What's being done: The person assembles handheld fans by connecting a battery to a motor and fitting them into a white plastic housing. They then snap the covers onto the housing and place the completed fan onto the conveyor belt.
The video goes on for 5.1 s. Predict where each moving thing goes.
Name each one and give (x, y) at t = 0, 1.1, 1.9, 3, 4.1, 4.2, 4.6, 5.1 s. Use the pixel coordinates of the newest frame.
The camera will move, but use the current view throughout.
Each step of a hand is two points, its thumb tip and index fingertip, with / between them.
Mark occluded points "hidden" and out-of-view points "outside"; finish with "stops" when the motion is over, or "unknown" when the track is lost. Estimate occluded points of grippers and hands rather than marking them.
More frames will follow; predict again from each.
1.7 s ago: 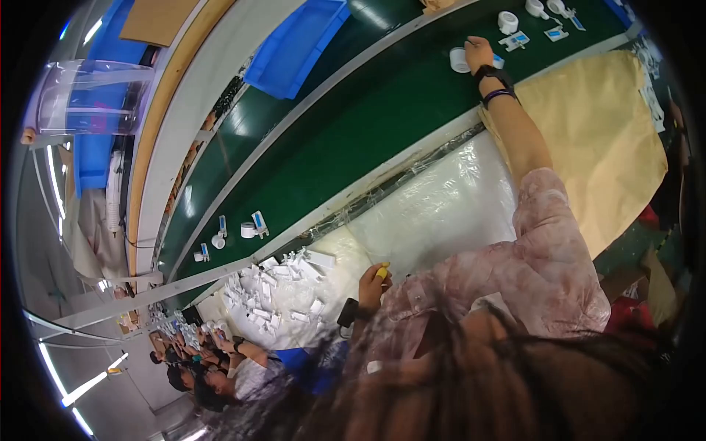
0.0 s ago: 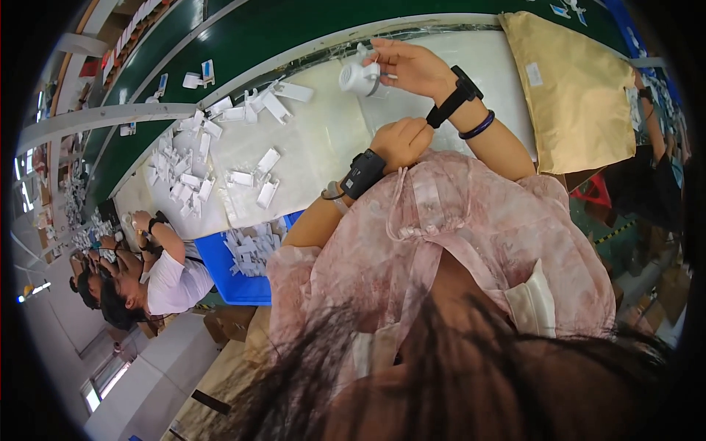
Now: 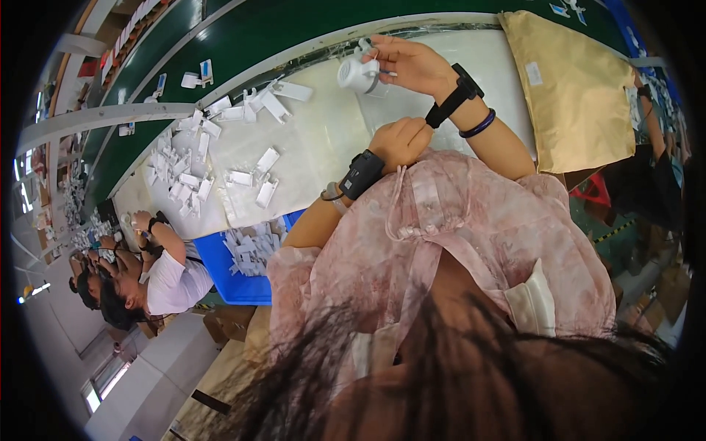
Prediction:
white fan assembly with blue battery: (361, 73) (367, 95) (371, 101) stops
left hand: (423, 143)/(432, 130) (411, 111)/(415, 100) (428, 118)/(429, 109) (426, 174)/(427, 168) (424, 174)/(427, 165) (426, 170)/(427, 157) (445, 138)/(440, 112) (431, 134)/(427, 112)
right hand: (384, 44)/(369, 40) (380, 83)/(372, 86) (441, 44)/(436, 62) (432, 87)/(410, 93) (463, 59)/(453, 63) (454, 57)/(443, 63) (452, 46)/(437, 55) (453, 43)/(442, 50)

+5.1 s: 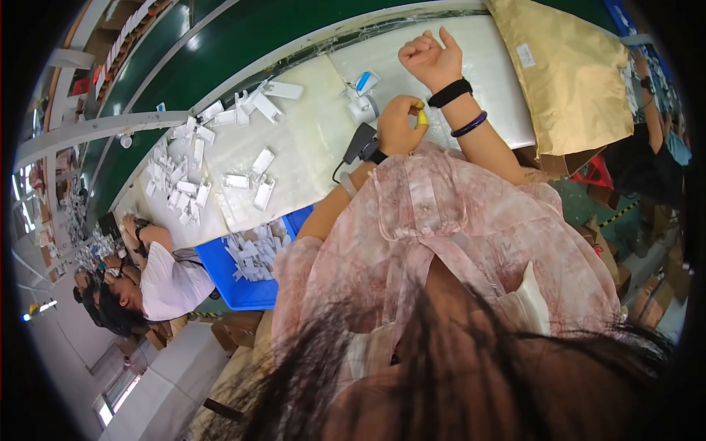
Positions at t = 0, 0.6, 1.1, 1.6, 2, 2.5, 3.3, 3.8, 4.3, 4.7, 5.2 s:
left hand: (426, 122)/(420, 101) (425, 115)/(428, 102) (442, 121)/(435, 98) (443, 112)/(436, 89) (435, 115)/(429, 101) (429, 123)/(428, 108) (425, 115)/(439, 115) (390, 120)/(390, 111) (354, 97)/(365, 92) (337, 74)/(346, 68) (405, 85)/(413, 73)
right hand: (441, 30)/(431, 37) (434, 26)/(429, 32) (443, 31)/(430, 38) (455, 23)/(441, 26) (414, 34)/(408, 41) (406, 45)/(400, 53) (393, 69)/(397, 72) (423, 72)/(420, 78) (431, 63)/(426, 66) (422, 65)/(416, 69) (410, 54)/(402, 58)

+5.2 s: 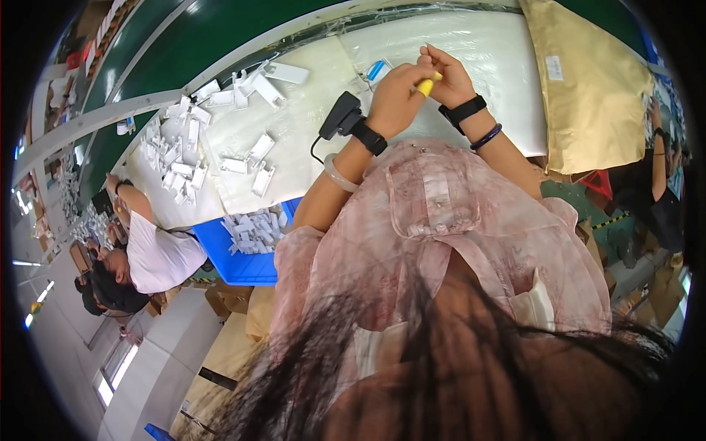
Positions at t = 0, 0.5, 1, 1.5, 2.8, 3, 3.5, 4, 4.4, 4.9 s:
white fan assembly with blue battery: hidden hidden hidden outside (392, 96) (389, 116) (413, 126) (400, 110) (390, 106) (391, 106)
left hand: (425, 86)/(435, 74) (461, 94)/(482, 92) (433, 82)/(443, 69) (339, 23)/(336, 15) (380, 83)/(388, 81) (395, 102)/(395, 101) (374, 86)/(375, 64) (385, 115)/(392, 92) (382, 112)/(393, 83) (397, 97)/(406, 86)
right hand: (432, 46)/(422, 50) (457, 42)/(446, 43) (440, 48)/(432, 51) (450, 59)/(446, 64) (408, 85)/(403, 59) (405, 109)/(401, 91) (413, 109)/(420, 106) (413, 121)/(419, 115) (421, 124)/(408, 125) (429, 102)/(427, 96)

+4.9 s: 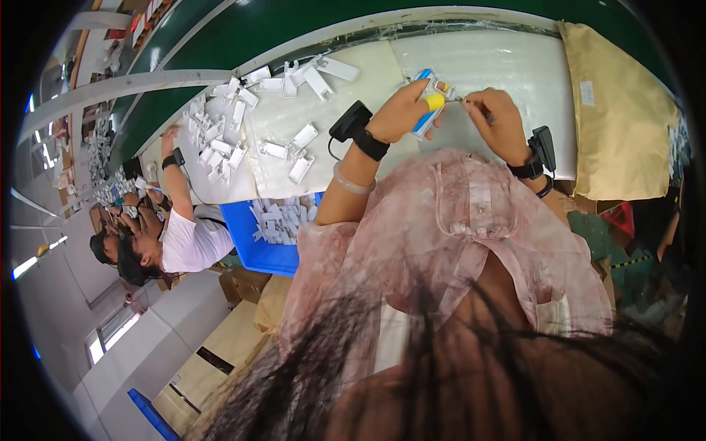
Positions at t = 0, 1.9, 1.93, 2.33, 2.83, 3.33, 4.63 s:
white fan assembly with blue battery: (434, 108) (457, 98) (457, 98) (458, 96) (461, 94) (462, 95) outside
left hand: (440, 101)/(448, 93) (450, 123)/(457, 95) (452, 122)/(457, 95) (458, 119)/(456, 95) (462, 113)/(460, 86) (460, 117)/(459, 94) (360, 19)/(351, 4)
right hand: (468, 110)/(467, 104) (469, 114)/(468, 107) (470, 114)/(469, 107) (471, 115)/(469, 107) (476, 116)/(473, 110) (473, 117)/(471, 111) (477, 1)/outside

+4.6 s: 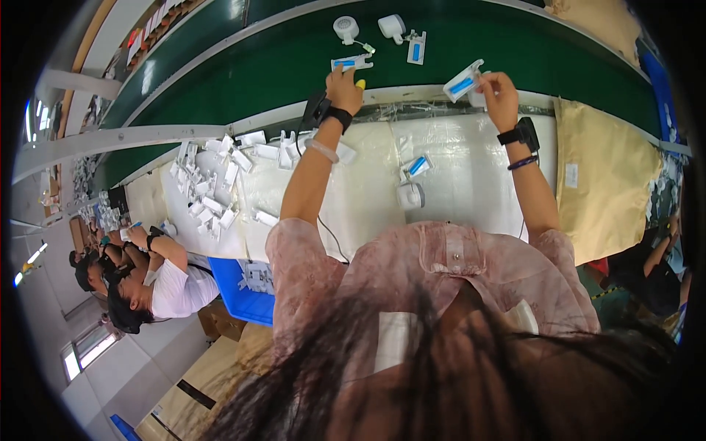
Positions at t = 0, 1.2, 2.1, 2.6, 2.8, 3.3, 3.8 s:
white fan assembly with blue battery: (467, 85) (502, 111) stops
white fan assembly with blue battery: (350, 60) (435, 223) (451, 200) (459, 209) (460, 211) (463, 215) (464, 220)
left hand: (357, 87)/(349, 69) (416, 225)/(431, 209) (440, 192)/(447, 177) (447, 204)/(452, 187) (450, 207)/(451, 185) (453, 213)/(452, 191) (456, 219)/(455, 196)
right hand: (479, 81)/(480, 78) (452, 210)/(442, 204) (473, 190)/(475, 180) (473, 202)/(472, 200) (470, 204)/(469, 203) stops

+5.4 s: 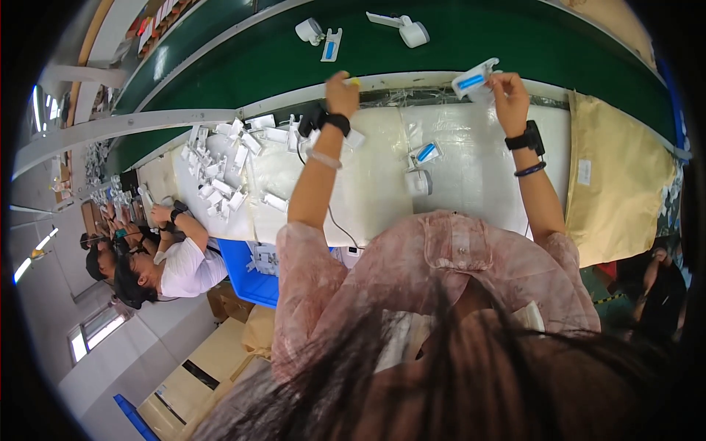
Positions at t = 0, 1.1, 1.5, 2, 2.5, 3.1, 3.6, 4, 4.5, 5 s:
white fan assembly with blue battery: (475, 82) (442, 45) stops
white fan assembly with blue battery: (324, 41) (366, 113) (453, 232) (451, 208) (467, 213) (475, 232) (478, 233) (481, 235) (480, 232) (479, 228)
left hand: (357, 82)/(349, 75) (371, 105)/(376, 97) (428, 215)/(447, 200) (442, 179)/(440, 163) (452, 184)/(460, 173) (467, 200)/(463, 186) (465, 204)/(462, 189) (469, 206)/(466, 185) (469, 200)/(462, 190) (462, 191)/(461, 189)
right hand: (494, 81)/(494, 80) (456, 155)/(454, 142) (465, 194)/(450, 183) (468, 207)/(460, 198) (477, 185)/(482, 180) (479, 199)/(480, 195) stops

